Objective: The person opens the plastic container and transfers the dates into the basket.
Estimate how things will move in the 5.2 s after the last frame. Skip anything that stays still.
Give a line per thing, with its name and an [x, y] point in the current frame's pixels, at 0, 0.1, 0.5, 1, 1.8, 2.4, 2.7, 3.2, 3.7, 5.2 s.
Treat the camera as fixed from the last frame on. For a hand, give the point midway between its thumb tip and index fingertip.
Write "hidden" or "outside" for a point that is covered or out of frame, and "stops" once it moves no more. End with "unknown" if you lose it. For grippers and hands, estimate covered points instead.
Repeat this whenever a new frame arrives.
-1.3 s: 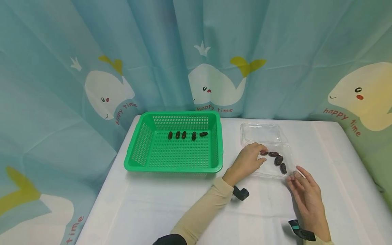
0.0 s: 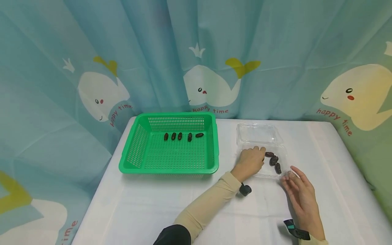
small reddish-brown date: hidden hidden [264, 154] [262, 148] [246, 141] [222, 138] [208, 136] [197, 134] [194, 136] [199, 144]
left hand: [263, 160] [263, 159] [263, 156] [263, 148] [246, 142] [222, 139] [208, 137] [196, 134] [194, 135] [198, 143]

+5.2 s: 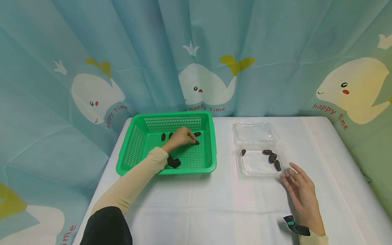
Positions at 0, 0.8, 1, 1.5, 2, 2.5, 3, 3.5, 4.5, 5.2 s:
left hand: [195, 142] [194, 138] [197, 134] [210, 137] [228, 147] [250, 157] [267, 159] [274, 161] [274, 164] [266, 160]

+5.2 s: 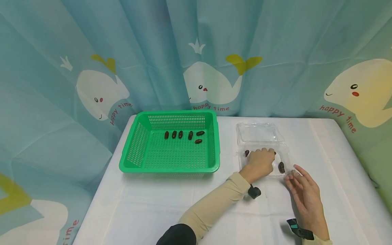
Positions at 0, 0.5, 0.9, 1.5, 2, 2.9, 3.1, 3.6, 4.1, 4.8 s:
large dark wrinkled date: hidden hidden [271, 161] [282, 152] [270, 144] [222, 135] [213, 136] [199, 137] [192, 141] [190, 144]
left hand: [270, 162] [269, 159] [269, 160] [279, 152] [268, 144] [221, 136] [213, 137] [197, 137] [192, 140] [189, 145]

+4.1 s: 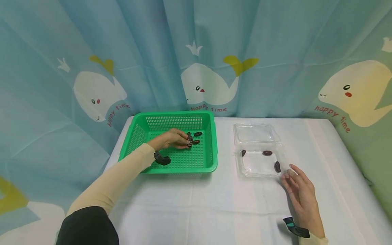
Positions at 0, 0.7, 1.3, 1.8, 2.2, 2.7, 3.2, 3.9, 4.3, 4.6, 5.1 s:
left hand: [189, 141] [187, 145] [186, 145] [191, 135] [204, 135] [236, 153] [257, 163] [271, 163] [275, 166] [277, 171] [279, 173]

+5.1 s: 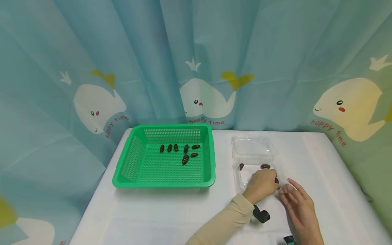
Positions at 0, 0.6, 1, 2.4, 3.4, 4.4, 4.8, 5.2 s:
dark brown oblong date: [276, 180] [276, 181] [279, 177] [225, 168] [172, 142] [155, 146] stops
left hand: [278, 186] [279, 183] [283, 178] [228, 170] [172, 140] [154, 143] stops

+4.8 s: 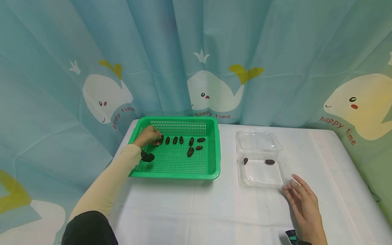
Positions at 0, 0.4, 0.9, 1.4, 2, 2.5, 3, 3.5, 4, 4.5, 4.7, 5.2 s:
left hand: [161, 137] [160, 138] [161, 134] [165, 127] [188, 138] [217, 149] [243, 161] [243, 159] [244, 156] [246, 165] stops

